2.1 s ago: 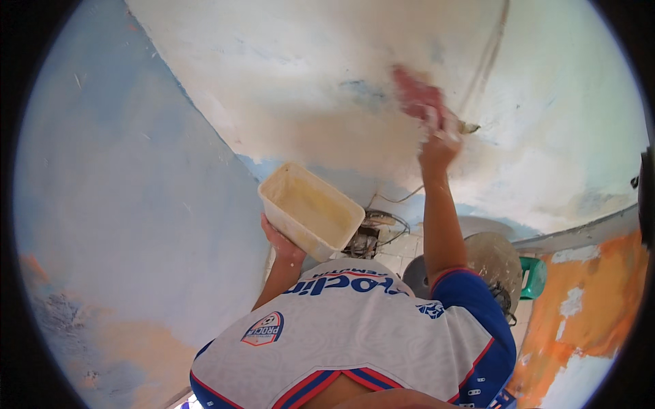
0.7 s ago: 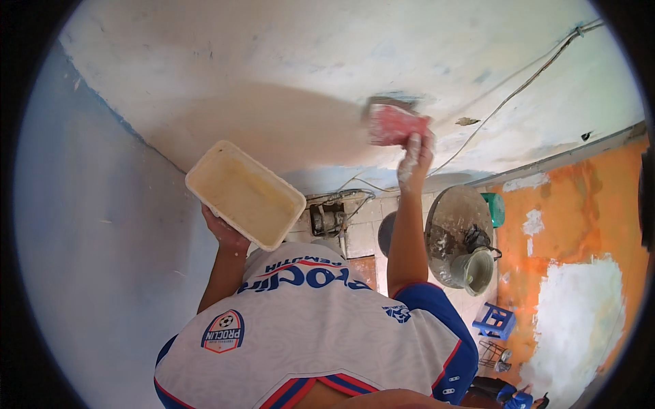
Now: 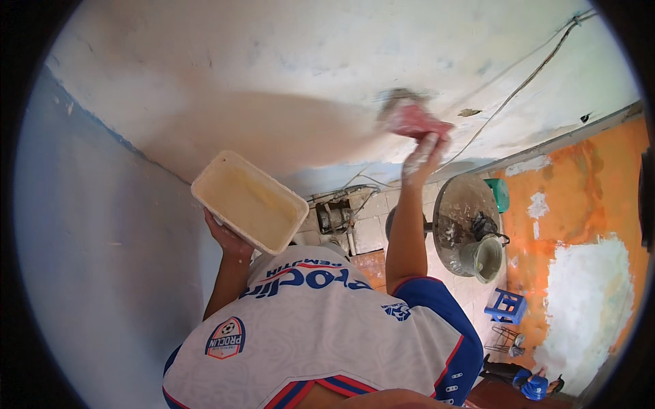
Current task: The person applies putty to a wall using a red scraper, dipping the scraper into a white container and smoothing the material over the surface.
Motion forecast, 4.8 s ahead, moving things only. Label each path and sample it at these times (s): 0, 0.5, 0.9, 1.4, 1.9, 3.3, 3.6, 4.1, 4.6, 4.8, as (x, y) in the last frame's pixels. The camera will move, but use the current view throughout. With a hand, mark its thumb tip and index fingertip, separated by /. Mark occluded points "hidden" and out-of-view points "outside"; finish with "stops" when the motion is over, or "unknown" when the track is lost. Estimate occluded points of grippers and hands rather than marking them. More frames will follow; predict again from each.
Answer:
red putty scraper: (414, 121) (386, 115) (391, 114) (430, 106) (406, 120) (419, 121) (433, 112) (392, 114) (422, 112) (420, 109)
white plastic container: (250, 201) (254, 200) (253, 202) (251, 205) (251, 209) stops
left hand: (206, 207)/(226, 184) (210, 206)/(232, 185) (209, 207)/(231, 185) (211, 213)/(232, 192) (214, 217)/(234, 195) (211, 224)/(230, 202) (211, 221)/(230, 199) (214, 217)/(234, 195) unknown
right hand: (434, 134)/(430, 126) (408, 124)/(414, 122) (412, 123)/(416, 122) (441, 117)/(440, 119) (419, 127)/(421, 127) (427, 128)/(427, 121) (440, 122)/(440, 118) (412, 122)/(413, 116) (435, 126)/(433, 121) (430, 119)/(427, 115)

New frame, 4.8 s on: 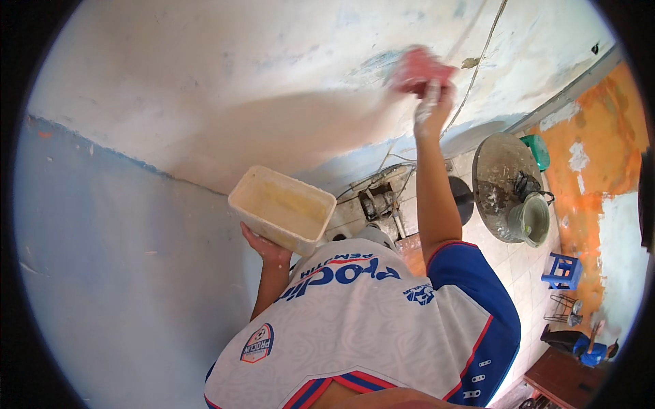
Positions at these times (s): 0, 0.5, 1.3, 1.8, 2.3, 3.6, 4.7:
red putty scraper: (422, 72) (387, 86) (399, 71) (439, 60) (398, 85) (311, 202) (265, 189)
white plastic container: (281, 209) (284, 207) (312, 212) (346, 236) (346, 239) (285, 206) (287, 195)
left hand: (241, 223)/(257, 200) (245, 220)/(262, 196) (275, 234)/(286, 205) (316, 264)/(318, 235) (319, 271)/(319, 240) (215, 220)/(236, 183) (216, 214)/(233, 174)
right hand: (434, 79)/(430, 76) (408, 88)/(410, 84) (422, 70)/(424, 61) (451, 74)/(447, 69) (415, 94)/(413, 87) (338, 210)/(330, 190) (285, 200)/(273, 184)

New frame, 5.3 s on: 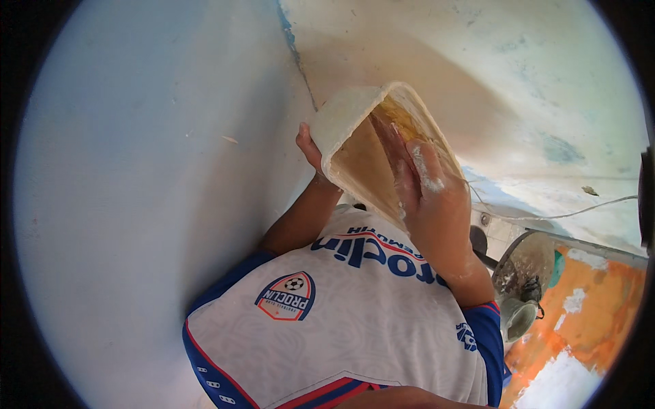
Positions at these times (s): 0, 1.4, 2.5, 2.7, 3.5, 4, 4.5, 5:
red putty scraper: (391, 141) (396, 152) (399, 150) (401, 148) (545, 193) (543, 159) (576, 179) (545, 153)
white plastic container: (383, 153) (391, 166) (395, 158) (396, 156) (424, 167) (430, 187) (439, 209) hidden
left hand: (299, 123)/(346, 100) (322, 119)/(364, 107) (323, 118)/(365, 105) (330, 119)/(370, 109) (379, 132)/(409, 120) (391, 162)/(417, 147) (400, 195)/(420, 169) unknown
right hand: (404, 169)/(409, 148) (407, 172)/(408, 148) (409, 166)/(415, 146) (410, 163)/(416, 143) (556, 210)/(558, 207) (550, 173)/(556, 166) (576, 189)/(580, 180) (553, 172)/(557, 163)

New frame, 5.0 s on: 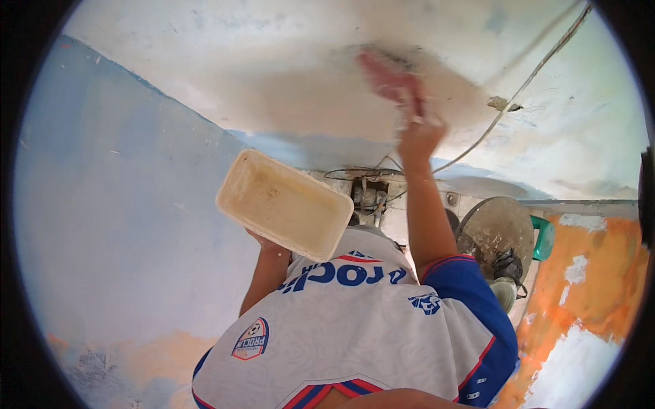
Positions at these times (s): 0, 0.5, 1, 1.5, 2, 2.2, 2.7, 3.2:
red putty scraper: (391, 80) (392, 103) (421, 91) (436, 110) (383, 101) (453, 100) (460, 125) (399, 108)
right hand: (414, 99)/(420, 86) (404, 113)/(411, 104) (435, 104)/(443, 97) (448, 131)/(454, 129) (398, 116)/(405, 113) (463, 119)/(474, 117) (463, 142)/(468, 138) (415, 127)/(425, 121)

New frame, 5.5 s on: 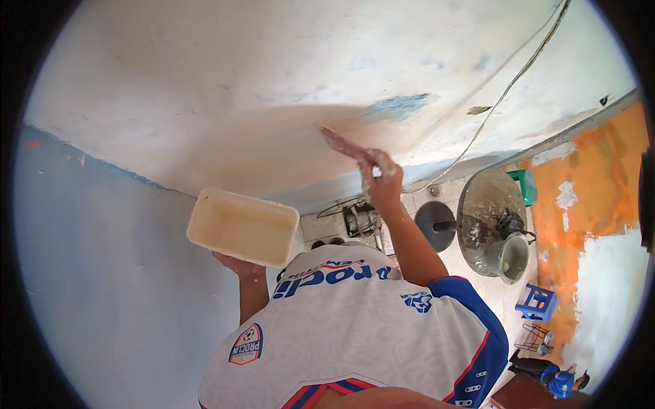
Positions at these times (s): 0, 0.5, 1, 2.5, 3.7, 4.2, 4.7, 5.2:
red putty scraper: (344, 144) (353, 143) (398, 124) (402, 110) (412, 96) (458, 97) (457, 102) (413, 96)
white plastic container: hidden (245, 228) (256, 235) (271, 242) (271, 227) (267, 228) (258, 233) (258, 228)
right hand: (373, 156)/(374, 151) (377, 156)/(378, 154) (414, 139)/(414, 135) (423, 119)/(428, 113) (433, 115)/(439, 113) (470, 115)/(477, 113) (469, 117)/(474, 113) (447, 113)/(449, 107)

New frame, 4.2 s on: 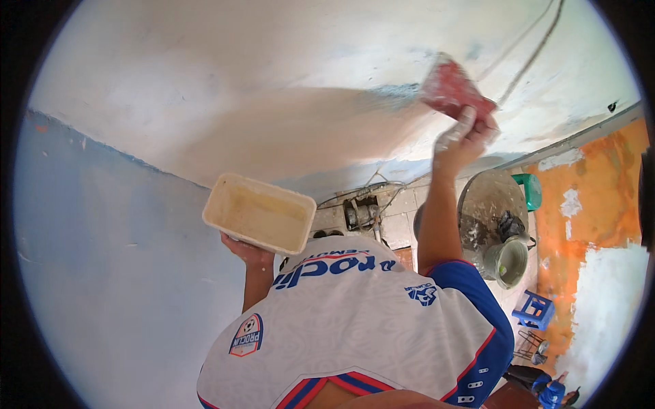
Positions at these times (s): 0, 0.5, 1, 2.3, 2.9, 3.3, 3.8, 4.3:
red putty scraper: (452, 90) (451, 94) (405, 87) (430, 107) (367, 140) (428, 116) (388, 120) (368, 114)
white plastic container: (259, 214) (250, 217) (251, 213) (291, 213) (319, 238) (289, 242) (263, 215) (248, 208)
left hand: (223, 224)/(236, 199) (218, 227)/(230, 204) (216, 224)/(229, 201) (250, 227)/(263, 201) (284, 263)/(291, 235) (255, 259)/(264, 232) (225, 221)/(241, 200) (214, 215)/(232, 195)
right hand: (464, 108)/(472, 107) (463, 110)/(469, 106) (438, 105)/(442, 99) (445, 126)/(458, 121) (390, 146)/(392, 136) (432, 129)/(432, 118) (408, 135)/(413, 124) (400, 124)/(408, 116)

